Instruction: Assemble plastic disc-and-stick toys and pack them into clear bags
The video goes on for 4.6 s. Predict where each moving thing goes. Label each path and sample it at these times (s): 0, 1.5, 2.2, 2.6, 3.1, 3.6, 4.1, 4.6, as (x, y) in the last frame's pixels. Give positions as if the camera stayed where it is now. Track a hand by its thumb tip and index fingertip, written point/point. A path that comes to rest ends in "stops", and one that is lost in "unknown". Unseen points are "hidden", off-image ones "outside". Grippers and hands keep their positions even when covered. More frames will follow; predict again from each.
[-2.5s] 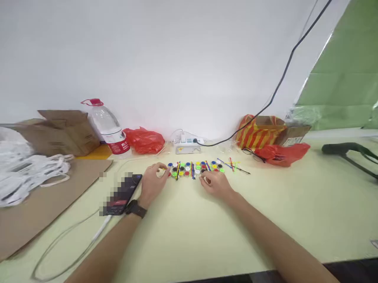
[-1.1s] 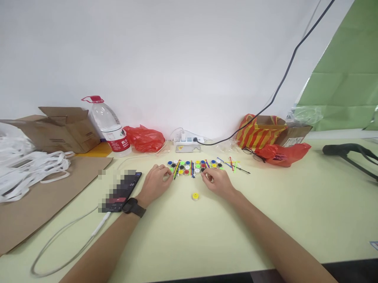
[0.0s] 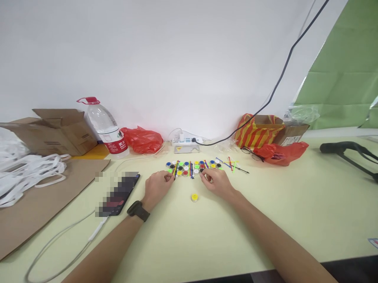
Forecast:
left hand: (173, 176)/(172, 179) (200, 201)/(200, 197) (201, 202)/(201, 198) (202, 202)/(202, 200) (201, 202)/(203, 198) (203, 205)/(203, 201) (179, 173)/(180, 173) (168, 171)/(170, 164)
right hand: (203, 176)/(204, 180) (208, 187)/(208, 190) (206, 192)/(206, 194) (203, 196)/(203, 195) (203, 195)/(204, 193) (203, 194)/(204, 194) (215, 167)/(213, 183) (211, 172)/(212, 183)

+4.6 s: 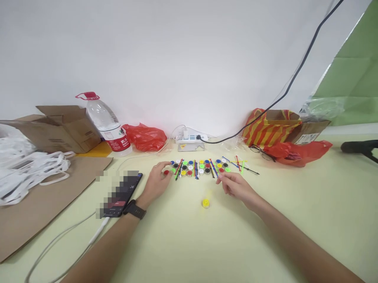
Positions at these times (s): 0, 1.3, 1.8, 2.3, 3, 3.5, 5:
yellow plastic disc: (206, 203) (206, 203) (206, 203) (206, 203) (206, 203) (206, 203) (238, 191)
yellow plastic stick: hidden (206, 201) (206, 201) (206, 201) (206, 201) (206, 201) (236, 188)
green plastic disc: hidden (170, 173) (170, 174) (171, 175) (171, 176) (170, 169) (210, 207)
left hand: (171, 171)/(173, 164) (177, 169)/(180, 167) (176, 170)/(181, 166) (176, 172)/(179, 173) (164, 161)/(167, 160) (177, 172)/(173, 172) (213, 214)/(209, 206)
right hand: (218, 174)/(218, 186) (217, 175)/(216, 187) (217, 176)/(215, 187) (216, 177)/(215, 189) (215, 178)/(214, 191) (212, 185)/(213, 194) (223, 193)/(225, 194)

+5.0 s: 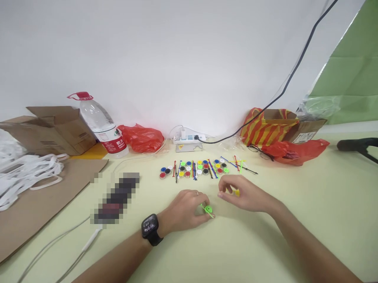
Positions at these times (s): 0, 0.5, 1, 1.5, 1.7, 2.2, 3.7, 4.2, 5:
yellow plastic stick: (234, 189) (244, 197) stops
green plastic disc: (209, 209) (205, 200) (207, 207) hidden hidden hidden (208, 208) stops
green plastic stick: (207, 211) (203, 197) (203, 206) (203, 205) (203, 205) (203, 205) (203, 207) (208, 206) (208, 206)
left hand: (212, 216)/(208, 208) (208, 206)/(206, 198) (209, 207)/(209, 208) (208, 207)/(211, 207) (208, 207)/(211, 208) (208, 207)/(210, 208) (208, 209)/(208, 213) (199, 187)/(200, 189) (180, 171)/(181, 174)
right hand: (222, 195)/(224, 196) (212, 202)/(217, 210) (220, 206)/(224, 212) (220, 207)/(224, 210) (219, 205)/(224, 209) (218, 206)/(223, 211) (214, 206)/(224, 211) (215, 184)/(232, 200) (232, 194)/(241, 192)

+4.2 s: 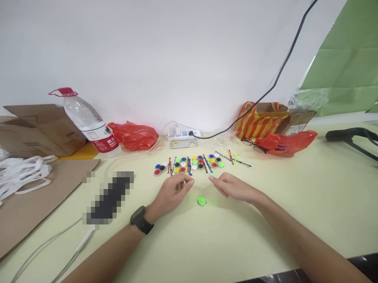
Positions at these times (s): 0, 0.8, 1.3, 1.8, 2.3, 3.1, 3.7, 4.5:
green plastic disc: (202, 201) (202, 201) (202, 201) (202, 201) (202, 201) (202, 201) (202, 201) (220, 188)
green plastic stick: (202, 200) (202, 200) (202, 200) (202, 200) (202, 200) (202, 200) (202, 200) (217, 190)
left hand: (192, 182)/(193, 184) (173, 168)/(175, 171) (165, 168)/(163, 161) (165, 171)/(168, 161) (158, 166)/(151, 155) (134, 175)/(128, 157) (167, 171)/(166, 160) (169, 172)/(173, 166)
right hand: (208, 178)/(225, 193) (225, 187)/(234, 185) (218, 170)/(229, 176) (218, 170)/(231, 176) (217, 170)/(230, 177) (218, 170)/(231, 176) (206, 190)/(206, 188) (224, 193)/(221, 194)

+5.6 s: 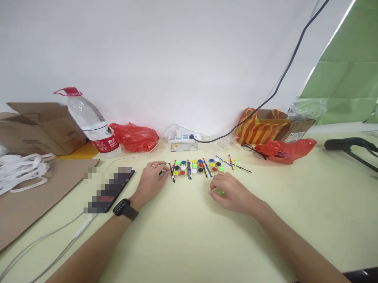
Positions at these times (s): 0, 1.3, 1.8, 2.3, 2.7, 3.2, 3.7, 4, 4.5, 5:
green plastic disc: (220, 191) hidden (236, 193) stops
green plastic stick: (217, 190) (237, 192) stops
red plastic stick: (171, 168) hidden hidden (198, 195) (201, 194) (200, 196) stops
left hand: (168, 172)/(169, 173) (156, 168)/(149, 178) (206, 208)/(195, 205) (206, 210)/(196, 204) (200, 207)/(198, 200) (201, 203)/(199, 199) (201, 204)/(201, 202) stops
right hand: (214, 193)/(218, 197) (206, 200)/(221, 206) (202, 185)/(202, 194) (207, 196)/(202, 190) (214, 190)/(208, 191) (207, 195)/(206, 194) (200, 198)/(204, 199) (201, 200)/(204, 200) (203, 201)/(206, 202) (203, 197)/(206, 205)

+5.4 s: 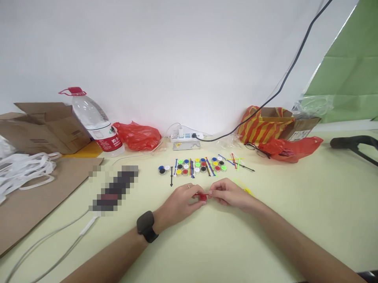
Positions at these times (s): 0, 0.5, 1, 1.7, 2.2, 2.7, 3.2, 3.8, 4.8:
green plastic disc: (239, 191) (239, 191) (239, 191) (239, 191) (239, 191) (239, 191) (239, 191) (239, 191) (232, 190)
green plastic stick: (243, 190) (243, 190) (243, 190) (243, 190) (243, 190) (243, 190) (243, 190) (243, 190) (234, 191)
left hand: (204, 203)/(206, 199) (205, 203)/(205, 203) (206, 209)/(208, 202) (209, 210)/(210, 200) (207, 211)/(212, 195) (201, 196)/(203, 184) (198, 188)/(197, 193) (197, 186)/(196, 192) (201, 194)/(201, 194)
right hand: (207, 195)/(211, 202) (211, 196)/(212, 201) (210, 191)/(211, 196) (214, 178)/(213, 182) (214, 175)/(212, 182) (220, 167)/(221, 182) (235, 168)/(244, 177) (233, 177)/(244, 185) (224, 191)/(229, 191)

